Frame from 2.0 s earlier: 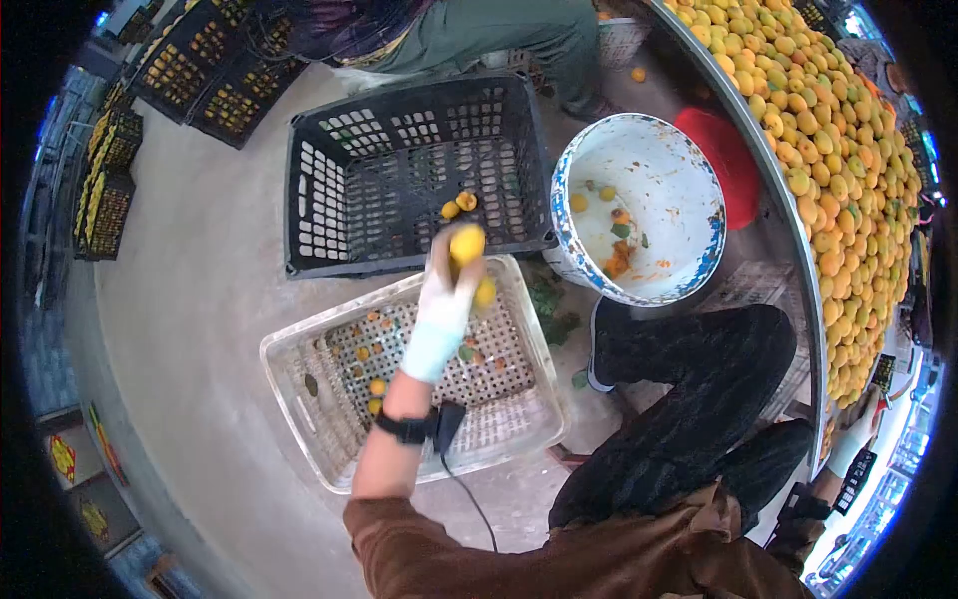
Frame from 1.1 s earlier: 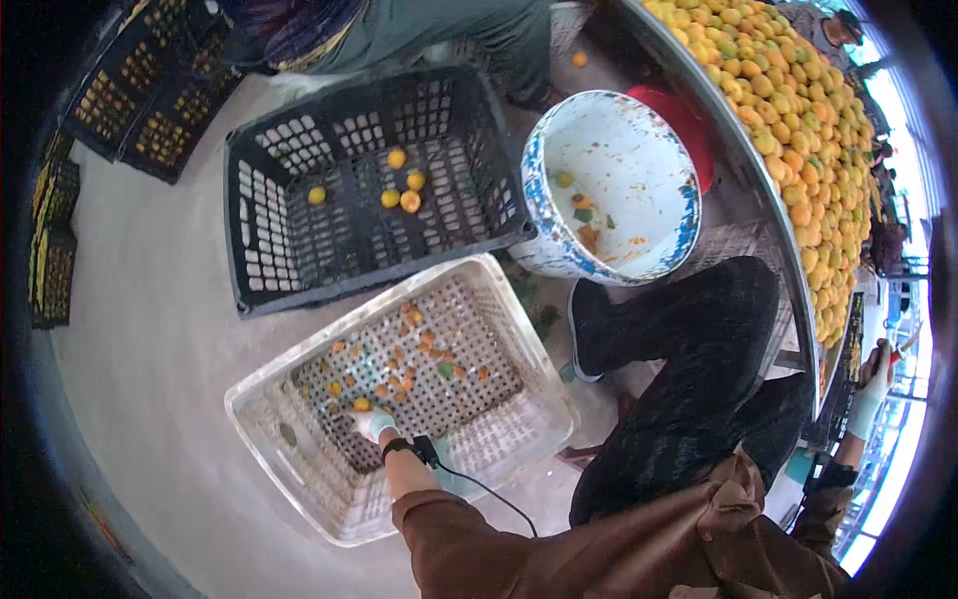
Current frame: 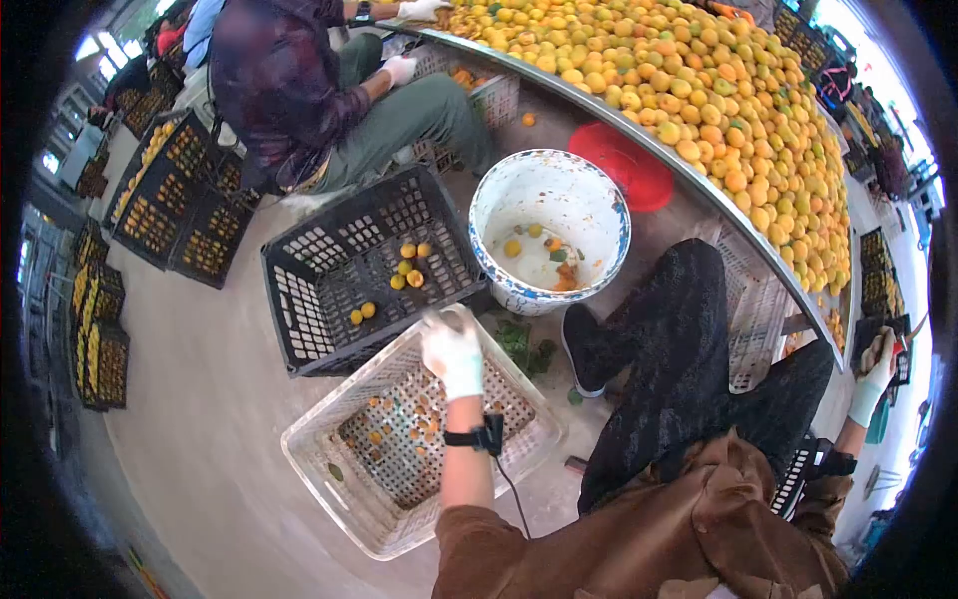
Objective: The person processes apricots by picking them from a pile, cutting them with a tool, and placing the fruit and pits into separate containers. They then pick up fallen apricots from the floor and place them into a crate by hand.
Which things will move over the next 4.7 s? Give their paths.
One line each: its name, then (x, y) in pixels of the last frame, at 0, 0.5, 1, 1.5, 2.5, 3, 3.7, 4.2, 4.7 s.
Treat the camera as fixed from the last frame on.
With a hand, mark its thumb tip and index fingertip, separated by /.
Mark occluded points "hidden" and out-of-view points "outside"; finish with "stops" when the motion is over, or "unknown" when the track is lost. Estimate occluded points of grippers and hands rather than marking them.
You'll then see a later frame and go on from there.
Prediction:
red-handled curved knife: (898, 346) (887, 375) (894, 379) (867, 404) (866, 380) (859, 373) (878, 396) (867, 405) (867, 400)
handful of apricot pits: hidden hidden (876, 330) (866, 338) (869, 309) (847, 313) hidden hidden hidden
left hand: (469, 311)/(429, 318) (511, 357)/(493, 355) (627, 272)/(606, 275) (843, 343)/(852, 319) (854, 315)/(853, 311) (789, 302)/(776, 281) (748, 287)/(745, 283) (837, 323)/(834, 317) (850, 314)/(845, 308)
right hand: (888, 335)/(884, 327) (882, 363)/(878, 354) (890, 366)/(885, 363) (867, 393)/(864, 388) (864, 369)/(861, 367) (854, 362)/(850, 356) (876, 384)/(872, 381) (866, 392)/(864, 388) (866, 386)/(863, 383)

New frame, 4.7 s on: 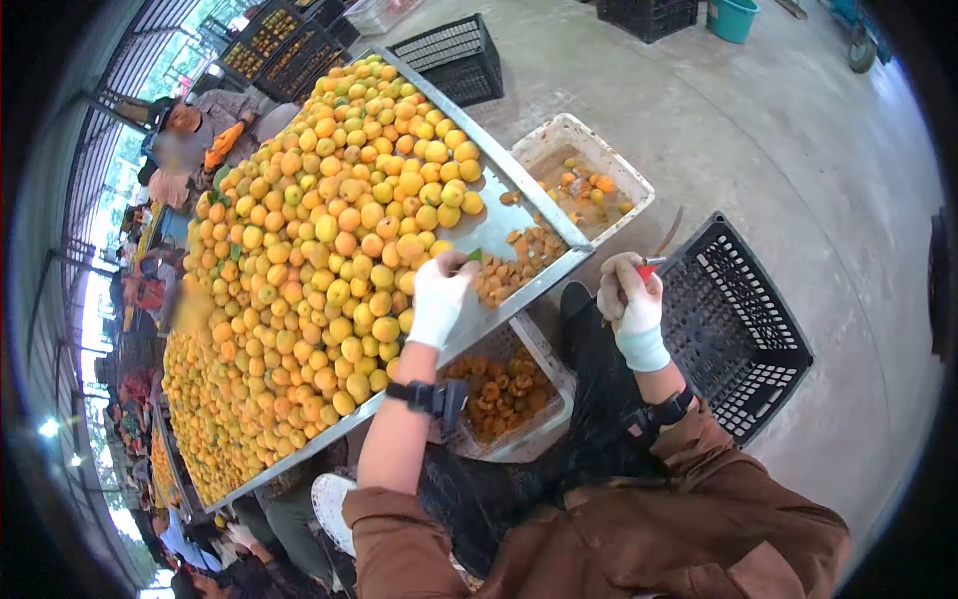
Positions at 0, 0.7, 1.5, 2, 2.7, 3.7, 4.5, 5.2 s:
red-handled curved knife: (653, 262) (613, 269) (652, 272) (654, 267) (627, 271) (600, 250) (629, 283) (640, 263)
handful of apricot pits: (509, 273) (509, 273) (509, 273) (537, 236) (534, 252) outside hidden hidden
handful of apricot pits: hidden hidden hidden hidden hidden (506, 267) (506, 267) (539, 254)
left hand: (476, 265)/(469, 264) (411, 546)/(400, 542) (505, 261)/(478, 247) (554, 235)/(526, 187) (546, 258)/(547, 247) outside (427, 391)/(422, 366) (535, 274)/(541, 223)
right hand: (622, 261)/(609, 272) (580, 274)/(569, 272) (622, 269)/(608, 280) (621, 265)/(609, 272) (593, 271)/(584, 277) (565, 272)/(554, 263) (603, 287)/(587, 295) (610, 266)/(600, 275)

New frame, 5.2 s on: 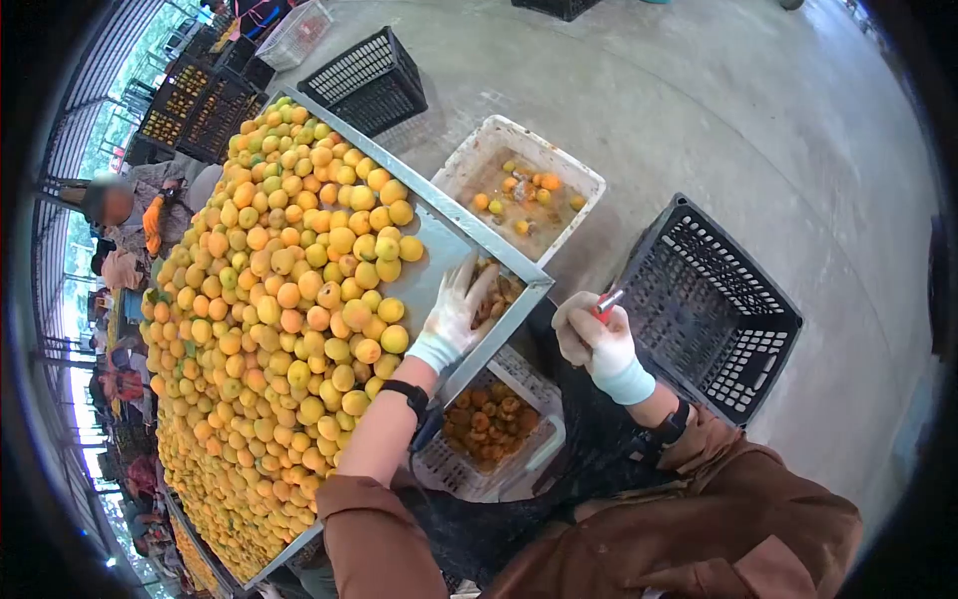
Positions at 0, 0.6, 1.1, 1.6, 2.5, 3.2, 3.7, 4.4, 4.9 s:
red-handled curved knife: (609, 301) (600, 310) (571, 319) (549, 269) (506, 337) (505, 337) (533, 317) (546, 359) (636, 446)
handful of apricot pits: (494, 297) (493, 290) (432, 302) outside hidden hidden hidden hidden hidden
left hand: (494, 317)/(489, 262) (494, 311)/(508, 288) (443, 287)/(447, 281) outside (563, 598)/outside (570, 593)/(570, 592) (576, 584)/(574, 581) outside outside
right hand: (575, 311)/(566, 324) (563, 320)/(553, 329) (538, 323)/(533, 337) (524, 319)/(514, 293) (482, 356)/(479, 342) (483, 359)/(477, 345) (505, 341)/(490, 327) (515, 379)/(488, 348) (558, 437)/(545, 438)

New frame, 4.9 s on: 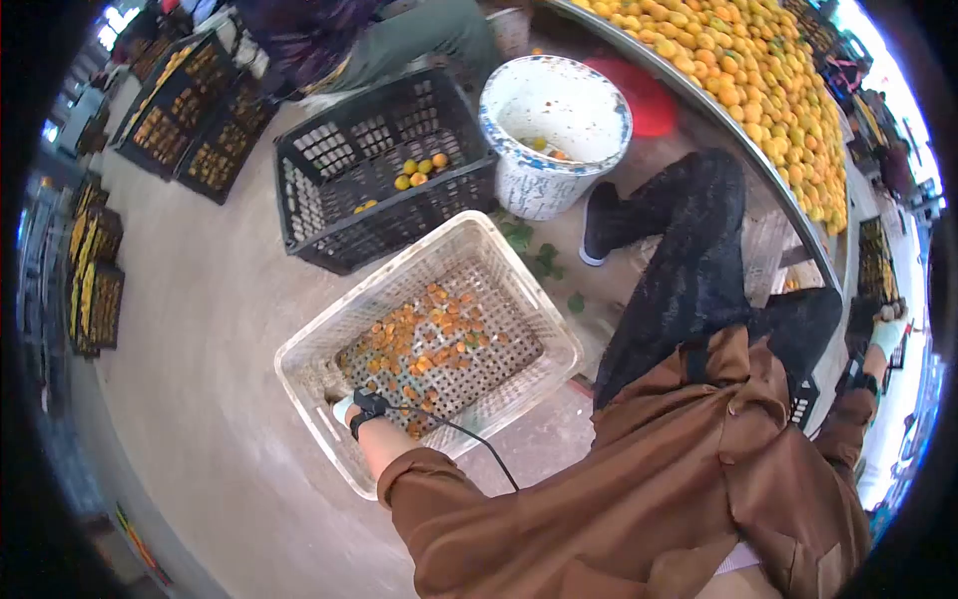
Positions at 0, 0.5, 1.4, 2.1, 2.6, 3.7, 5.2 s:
red-handled curved knife: (907, 325) (899, 315) (873, 337) (871, 331) (872, 329) (872, 331) (873, 301)
dark green leaf: (332, 397) (503, 256) hidden hidden hidden hidden hidden
handful of apricot pits: (826, 251) (826, 251) (826, 251) (846, 280) (836, 273) hidden hidden
left hand: (358, 391)/(358, 394) (470, 266)/(468, 259) (844, 255)/(842, 235) (842, 284)/(844, 287) (829, 269)/(835, 278) (828, 273)/(837, 289) (451, 261)/(429, 267)
right hand: (903, 303)/(899, 299) (895, 300)/(891, 290) (872, 326)/(869, 318) (872, 316)/(869, 312) (871, 314)/(868, 309) (870, 316)/(869, 311) (869, 288)/(863, 286)

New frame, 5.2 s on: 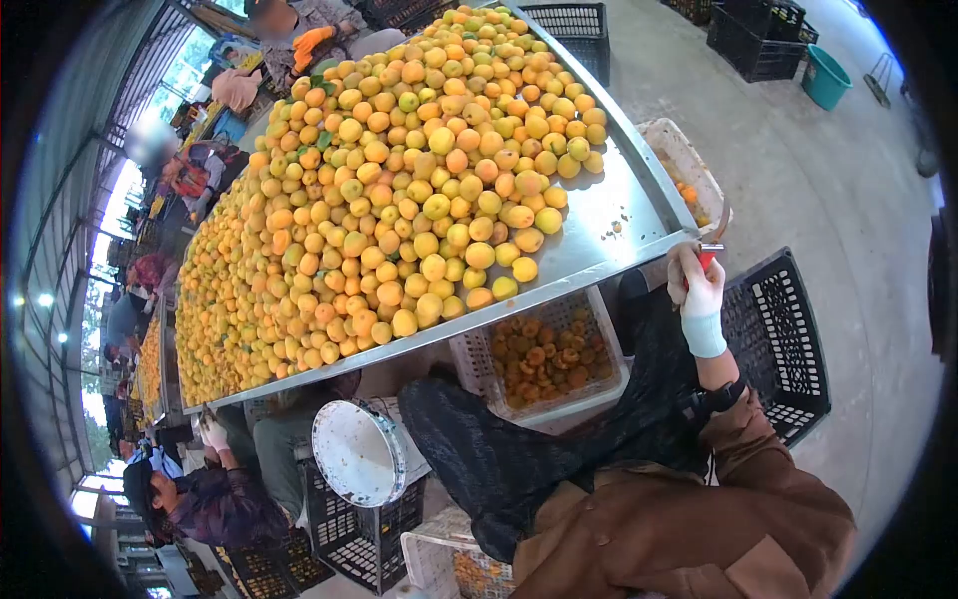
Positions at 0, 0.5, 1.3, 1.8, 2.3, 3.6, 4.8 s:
red-handled curved knife: (709, 249) (654, 166) (633, 184) (686, 195) (657, 186) (623, 202) (625, 205)
yellow-orange apricot: hidden hidden (534, 237) (563, 205) (564, 194) (602, 196) (583, 181)
left hand: (407, 584)/(407, 587) (336, 504)/(331, 497) (549, 242)/(516, 235) (554, 182)/(567, 188) (552, 178)/(551, 183) (612, 199)/(593, 183) (578, 178)/(573, 168)
right hand: (684, 249)/(674, 258) (634, 180)/(630, 173) (629, 193)/(622, 195) (660, 186)/(648, 196) (653, 191)/(646, 195) (633, 202)/(623, 228) (625, 213)/(625, 220)

